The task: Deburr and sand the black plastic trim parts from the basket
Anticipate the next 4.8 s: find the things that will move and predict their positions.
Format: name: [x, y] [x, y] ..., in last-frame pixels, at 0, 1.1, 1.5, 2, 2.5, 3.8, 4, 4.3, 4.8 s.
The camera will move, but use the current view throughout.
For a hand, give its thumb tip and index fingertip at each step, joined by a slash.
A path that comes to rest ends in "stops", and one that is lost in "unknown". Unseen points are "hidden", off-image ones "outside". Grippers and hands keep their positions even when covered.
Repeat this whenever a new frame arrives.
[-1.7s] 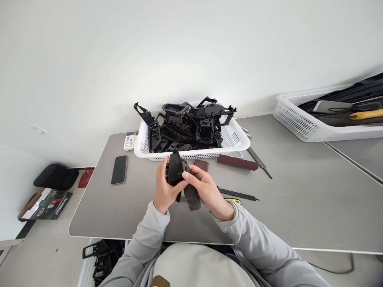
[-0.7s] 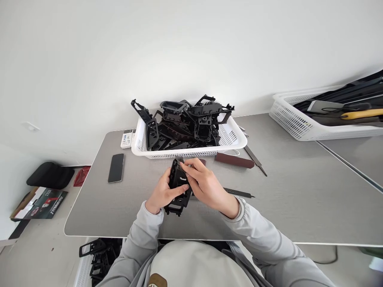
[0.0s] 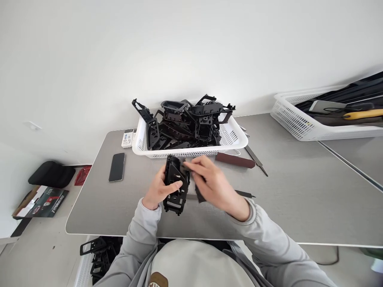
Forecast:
black plastic trim part: [176, 185] [174, 183] [175, 186] [177, 188] [175, 192] [178, 190] [178, 192] [181, 192] [181, 193]
dark folded sandpaper: [194, 179] [190, 182] [200, 197] [199, 181] [184, 186] [193, 166] [187, 174] [193, 175] [187, 173]
left hand: [182, 181]/[177, 168] [176, 176]/[171, 168] [179, 176]/[171, 167] [181, 177]/[173, 169] [177, 187]/[173, 166] [182, 188]/[177, 165] [183, 190]/[179, 165] [184, 190]/[181, 166] [185, 191]/[184, 169]
right hand: [195, 171]/[181, 164] [190, 180]/[178, 172] [197, 180]/[182, 179] [200, 173]/[185, 173] [194, 184]/[176, 181] [198, 161]/[187, 165] [195, 164]/[181, 164] [199, 164]/[188, 168] [191, 168]/[180, 173]

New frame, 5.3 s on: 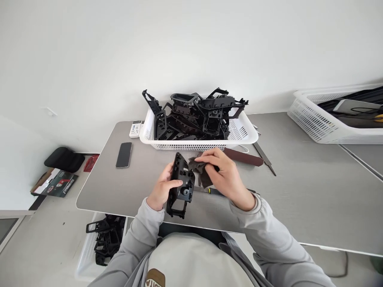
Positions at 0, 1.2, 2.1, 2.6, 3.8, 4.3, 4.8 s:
black plastic trim part: [181, 184] [166, 213] [162, 202] [162, 193] [158, 191] [162, 197] [164, 196]
dark folded sandpaper: [201, 171] [175, 224] [173, 227] [175, 223] [176, 221] [178, 203] [180, 207]
left hand: [183, 179]/[182, 163] [162, 190]/[162, 196] [152, 181]/[157, 185] [144, 177]/[152, 179] [136, 178]/[144, 177] [144, 180]/[155, 183] [146, 178]/[155, 182]
right hand: [208, 161]/[194, 161] [183, 223]/[168, 223] [182, 217]/[168, 222] [185, 219]/[172, 226] [186, 217]/[173, 218] [176, 204]/[167, 196] [178, 203]/[167, 198]

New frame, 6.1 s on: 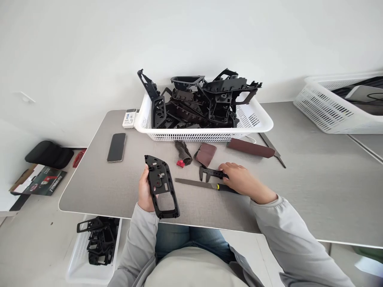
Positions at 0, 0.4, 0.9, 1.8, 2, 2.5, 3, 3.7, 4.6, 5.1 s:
black plastic trim part: [161, 185] [170, 191] [174, 197] [174, 199] [173, 201] [173, 201] [173, 190] [185, 188] [162, 180] [163, 181]
black digital caliper: [224, 175] [218, 176] [199, 175] [198, 177] [198, 178] [198, 178] [210, 163] [197, 175] [202, 186] [203, 184]
left hand: [149, 166]/[156, 164] [163, 165]/[169, 169] [174, 171]/[178, 173] [176, 172]/[180, 174] [175, 173]/[181, 173] [172, 171]/[179, 176] [164, 167]/[169, 170] [164, 183]/[176, 182] [157, 182]/[155, 181] [169, 190]/[168, 176]
right hand: [228, 176]/[220, 173] [213, 177]/[204, 172] [194, 177]/[186, 166] [194, 180]/[186, 169] [194, 181]/[187, 173] [193, 181]/[186, 171] [203, 165]/[200, 158] [191, 178]/[188, 167] [199, 189]/[195, 176] [199, 188]/[196, 179]

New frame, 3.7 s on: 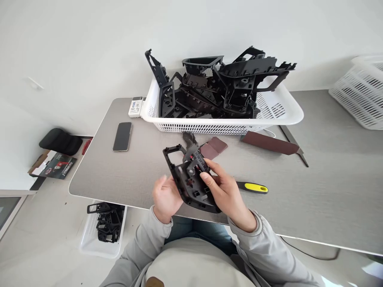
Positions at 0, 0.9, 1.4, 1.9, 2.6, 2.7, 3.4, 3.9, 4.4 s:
black plastic trim part: [191, 182] [167, 173] [169, 173] [164, 175] [163, 182] [164, 183] [189, 195] [192, 202] [183, 190]
black digital caliper: [205, 169] [209, 180] [211, 179] [209, 177] [206, 177] [206, 177] [215, 176] [204, 178] [214, 175]
left hand: [170, 175]/[183, 175] [162, 174]/[160, 173] [175, 183]/[174, 169] [178, 184]/[171, 177] [182, 187]/[172, 184] [183, 187]/[174, 185] [192, 195]/[196, 192] [192, 189]/[192, 182] [179, 181]/[175, 169]
right hand: [199, 172]/[196, 160] [206, 184]/[203, 170] [206, 182]/[204, 172] [205, 181]/[203, 168] [203, 181]/[199, 170] [202, 181]/[198, 171] [216, 168]/[198, 162] [204, 181]/[189, 168] [211, 180]/[208, 165]

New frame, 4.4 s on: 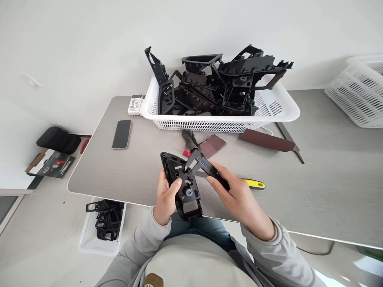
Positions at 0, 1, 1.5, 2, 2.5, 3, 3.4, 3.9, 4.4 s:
black plastic trim part: [183, 186] [189, 183] [192, 185] [185, 184] [170, 186] [174, 190] [174, 189] [165, 191] [146, 186]
black digital caliper: [212, 171] [210, 172] [214, 172] [221, 163] [232, 160] stops
small red plastic piece: [186, 152] [186, 152] [186, 152] [186, 152] [186, 152] [182, 159] [180, 179] [180, 182] [177, 166]
left hand: [178, 177]/[174, 165] [187, 182]/[181, 170] [191, 186]/[187, 175] [177, 175]/[175, 167] [158, 169]/[162, 166] [167, 170]/[167, 169] [165, 174]/[167, 172] [170, 181]/[164, 180] [153, 197]/[151, 185]
right hand: [210, 175]/[207, 161] [206, 175]/[200, 163] [209, 174]/[201, 167] [215, 166]/[211, 158] [216, 157]/[212, 152] [181, 155]/[183, 160] [173, 177]/[176, 179] [170, 182]/[172, 185] [164, 177]/[168, 166]

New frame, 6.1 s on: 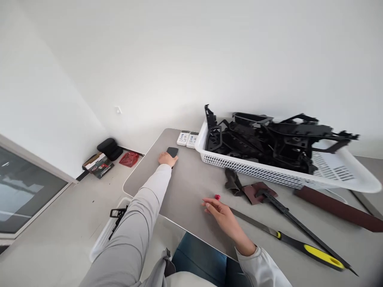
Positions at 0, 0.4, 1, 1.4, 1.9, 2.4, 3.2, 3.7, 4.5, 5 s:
black digital caliper: [290, 217] [290, 217] [290, 217] [290, 217] [290, 217] [290, 217] [290, 217] [290, 217] [294, 207] [252, 202]
black plastic trim part: hidden hidden hidden hidden hidden [234, 143] [248, 207] [218, 185] [219, 188] [225, 193]
left hand: [177, 157]/[168, 155] [177, 155]/[168, 155] [234, 168]/[235, 163] [242, 156]/[237, 151] [242, 158]/[237, 157] [226, 133]/[229, 130] [234, 179]/[243, 190] [207, 162]/[224, 171] [212, 166]/[228, 177] [221, 170]/[233, 180]
right hand: [204, 201]/[201, 200] [226, 200]/[220, 195] [230, 188]/[222, 187] [238, 156]/[237, 152] [235, 160]/[235, 157] [243, 156]/[244, 143] [255, 184]/[222, 199] [272, 226]/[264, 215] [294, 208]/[281, 202] [245, 202]/[243, 204]

